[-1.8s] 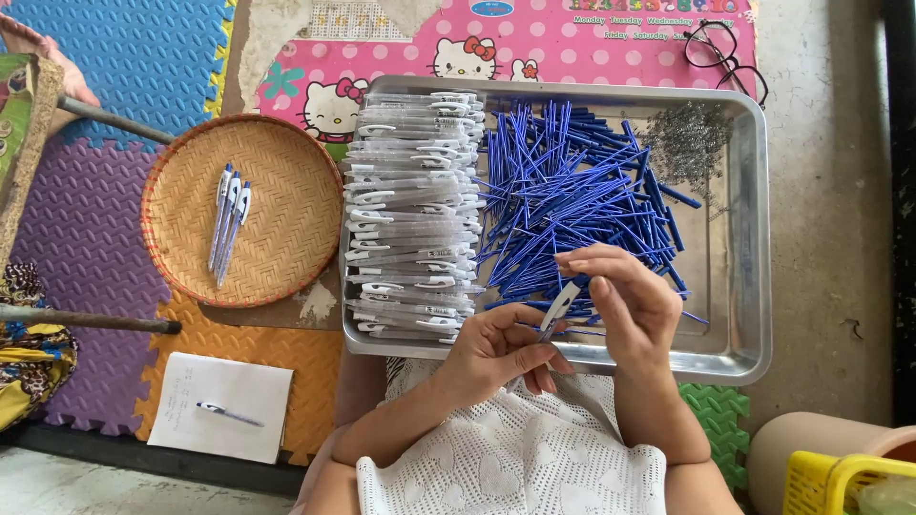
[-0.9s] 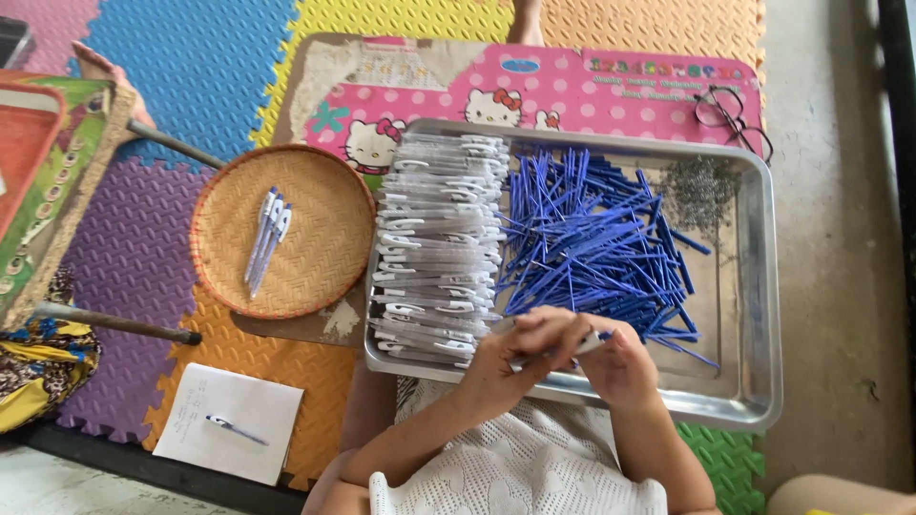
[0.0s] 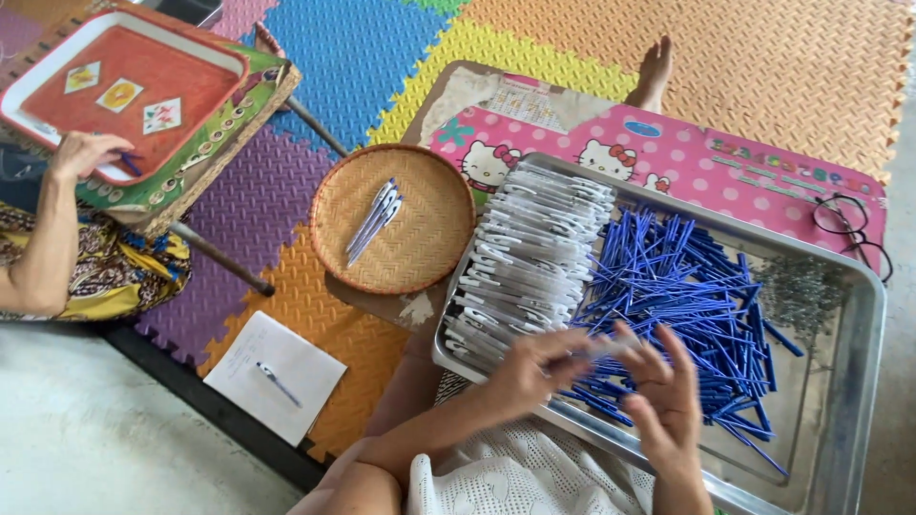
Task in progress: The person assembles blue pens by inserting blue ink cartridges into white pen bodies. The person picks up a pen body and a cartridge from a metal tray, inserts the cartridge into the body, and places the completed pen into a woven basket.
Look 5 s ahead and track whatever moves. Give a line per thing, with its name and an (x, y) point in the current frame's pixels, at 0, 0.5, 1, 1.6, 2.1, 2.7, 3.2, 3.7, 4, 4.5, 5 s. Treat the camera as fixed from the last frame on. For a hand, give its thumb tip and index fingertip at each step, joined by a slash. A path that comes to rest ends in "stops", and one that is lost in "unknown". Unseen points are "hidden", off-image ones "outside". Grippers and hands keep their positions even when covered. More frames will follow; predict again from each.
white pen with blue clicker: (594, 352) (399, 227) (389, 212) stops
thin blue ink cartridge: hidden hidden hidden hidden hidden hidden (819, 424) (765, 409) (752, 404) (665, 377) (747, 393)
small metal spring: hidden hidden hidden hidden hidden hidden (701, 349) (638, 352) (644, 356) (636, 373) (717, 387)
left hand: (591, 363)/(603, 349) (391, 237)/(375, 212) (392, 225)/(383, 200) (626, 333)/(641, 321) (775, 300)/(785, 293) (828, 313)/(843, 305) (696, 355)/(705, 343) (636, 363)/(635, 341) (638, 368)/(639, 350) (661, 385)/(667, 366) (542, 274)/(550, 256)
right hand: (626, 395)/(661, 326) (806, 423)/(814, 379) (818, 430)/(798, 405) (705, 372)/(705, 355) (700, 353)/(700, 351) (707, 360)/(708, 356) (801, 422)/(791, 404) (773, 417)/(780, 412) (758, 410)/(761, 403) (689, 388)/(683, 376) (770, 403)/(768, 392)

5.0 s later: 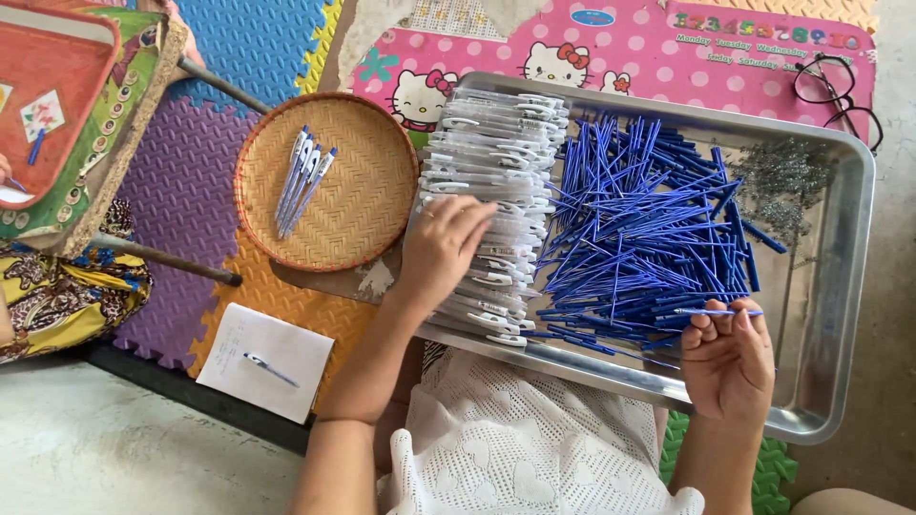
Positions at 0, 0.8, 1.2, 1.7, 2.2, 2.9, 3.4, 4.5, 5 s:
clear pen body with white clip: hidden (497, 187) (540, 282) (555, 327) (528, 340) (553, 362) (555, 362) (553, 346) (557, 323)
thin blue ink cartridge: (716, 312) (700, 314) (681, 305) (604, 332) hidden hidden hidden hidden hidden
dark blue pen plunger tube: (764, 237) (764, 237) (764, 237) (764, 237) (764, 237) (755, 228) (814, 211) (679, 319) (687, 320)
small metal spring: (686, 310) (662, 312) (622, 294) hidden hidden hidden hidden hidden hidden
left hand: (487, 226)/(491, 206) (516, 190)/(528, 180) (573, 289)/(590, 283) (569, 341)/(584, 321) (528, 327)/(540, 306) (565, 374)/(579, 357) (566, 375)/(580, 357) (563, 357)/(577, 334) (570, 332)/(582, 307)
right hand: (739, 318)/(737, 308) (724, 321)/(722, 309) (707, 320)/(705, 305) (611, 336)/(601, 322) (563, 333)/(559, 293) (779, 245)/(785, 245) (812, 243)/(817, 217) (694, 324)/(686, 309) (730, 333)/(717, 316)

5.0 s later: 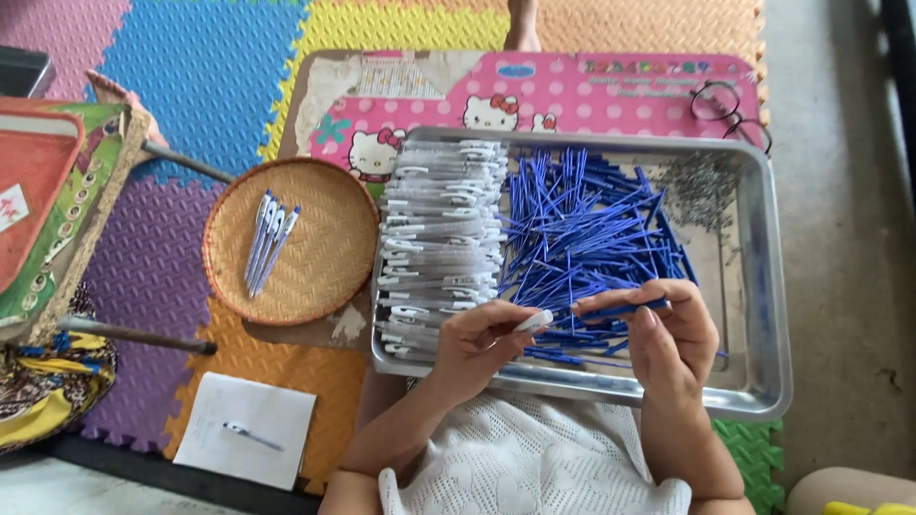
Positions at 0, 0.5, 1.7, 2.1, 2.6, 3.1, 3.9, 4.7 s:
clear pen body with white clip: (515, 330) (527, 338) (576, 341) (577, 345) (577, 344) (573, 342) (580, 330) (599, 333)
dark blue pen plunger tube: (621, 309) (597, 318) (613, 310) (616, 310) (617, 310) (607, 308) hidden hidden
left hand: (528, 337)/(535, 312) (537, 345)/(546, 323) (578, 371)/(590, 345) (579, 374)/(588, 348) (580, 374)/(591, 350) (577, 373)/(585, 349) (566, 352)/(576, 326) (573, 351)/(585, 332)
right hand: (655, 313)/(644, 301) (613, 325)/(602, 311) (626, 308)/(608, 304) (627, 312)/(618, 307) (622, 314)/(618, 307) (614, 320)/(604, 311) (568, 331)/(559, 317) (619, 325)/(596, 332)

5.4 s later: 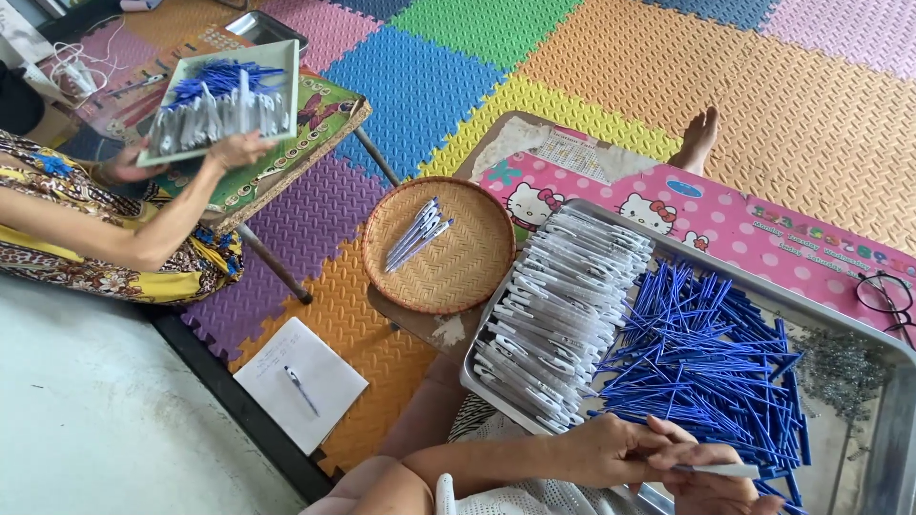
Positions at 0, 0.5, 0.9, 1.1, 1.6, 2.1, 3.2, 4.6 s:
clear pen body with white clip: (698, 469) (698, 479) (700, 478) (689, 478) (678, 471) (685, 469) (437, 245) (435, 254)
left hand: (663, 473)/(678, 463) (659, 487)/(679, 473) (656, 483)/(683, 466) (653, 481)/(680, 464) (655, 482)/(677, 482) (661, 480)/(672, 486) (435, 256)/(432, 239) (647, 458)/(700, 376)
right hand: (782, 491)/(685, 461) (751, 473)/(691, 483) (766, 472)/(696, 492) (742, 477)/(701, 500) (732, 463)/(689, 477) (675, 461)/(677, 445) outside outside

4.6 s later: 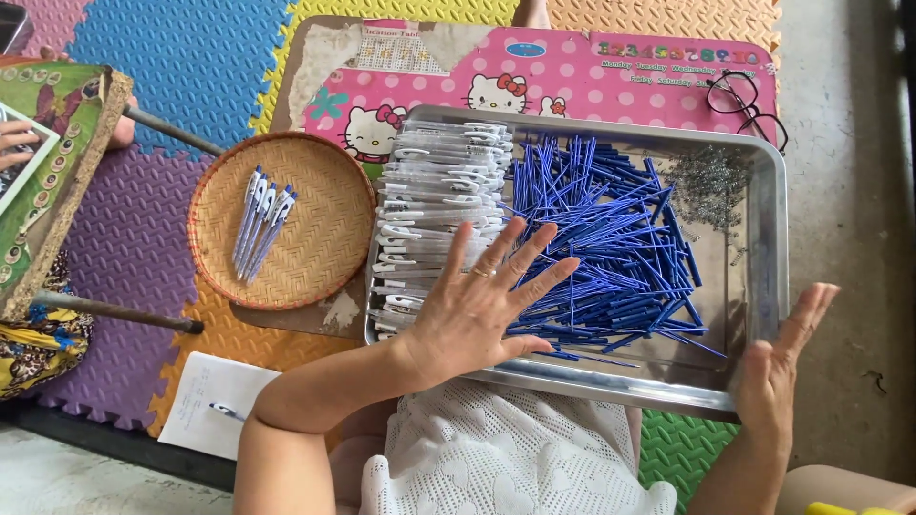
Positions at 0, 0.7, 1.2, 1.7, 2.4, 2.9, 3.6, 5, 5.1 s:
left hand: (556, 356)/(576, 261) (592, 399)/(583, 397) (570, 381)/(560, 381) (645, 378)/(668, 273) (635, 421)/(698, 301) (583, 233)/(634, 207) (585, 284)/(590, 249) (517, 330)/(523, 321) (513, 329)/(521, 305)
right hand: (762, 349)/(821, 289) (595, 367)/(579, 368) (548, 384)/(555, 315) (550, 359)/(544, 291) (568, 420)/(546, 314) (477, 404)/(433, 295) (478, 256)/(518, 237) (713, 207)/(711, 196) (718, 204)/(713, 189)

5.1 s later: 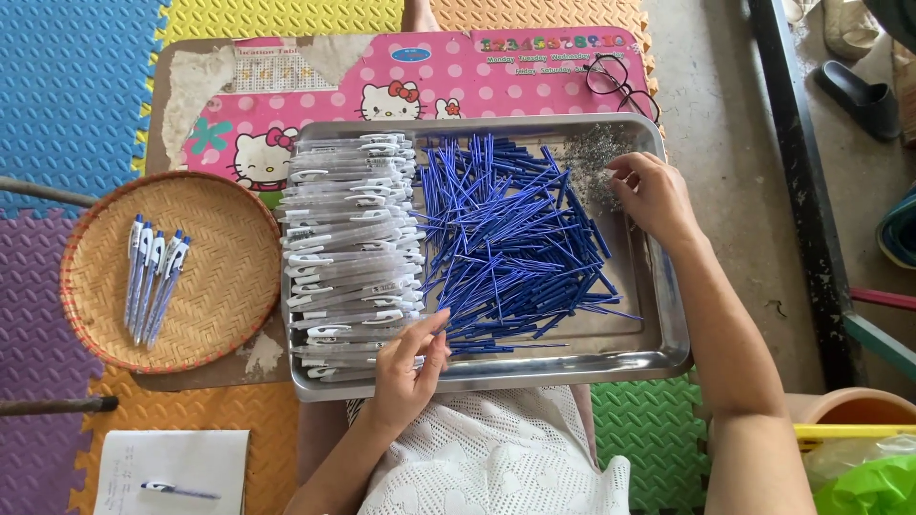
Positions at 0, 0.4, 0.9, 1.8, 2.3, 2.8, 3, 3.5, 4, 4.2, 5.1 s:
thin blue ink cartridge: hidden hidden hidden hidden (653, 314) (654, 314) (655, 314) (652, 315) (671, 322) (673, 318) (673, 311)
small metal spring: (610, 173) (625, 165) (485, 335) hidden hidden hidden hidden hidden hidden hidden hidden
small metal spring: hidden hidden hidden hidden hidden hidden hidden hidden (650, 185) (645, 180) (594, 278)
left hand: (444, 342)/(448, 316) (450, 345)/(456, 324) (487, 358)/(479, 332) (515, 251)/(523, 245) (593, 202)/(595, 194) (628, 231)/(625, 219) (623, 220)/(624, 212) (635, 222)/(630, 208) (645, 190)/(644, 183) (643, 188)/(644, 174) (584, 281)/(597, 273)
right hand: (615, 183)/(609, 169) (628, 173)/(627, 158) (490, 342)/(488, 333) (547, 326)/(541, 317) (680, 309)/(671, 302) (677, 310)/(671, 301) (680, 309)/(673, 299) (676, 308)/(670, 294) (660, 312)/(662, 286) (656, 312)/(649, 289) (678, 313)/(656, 302)

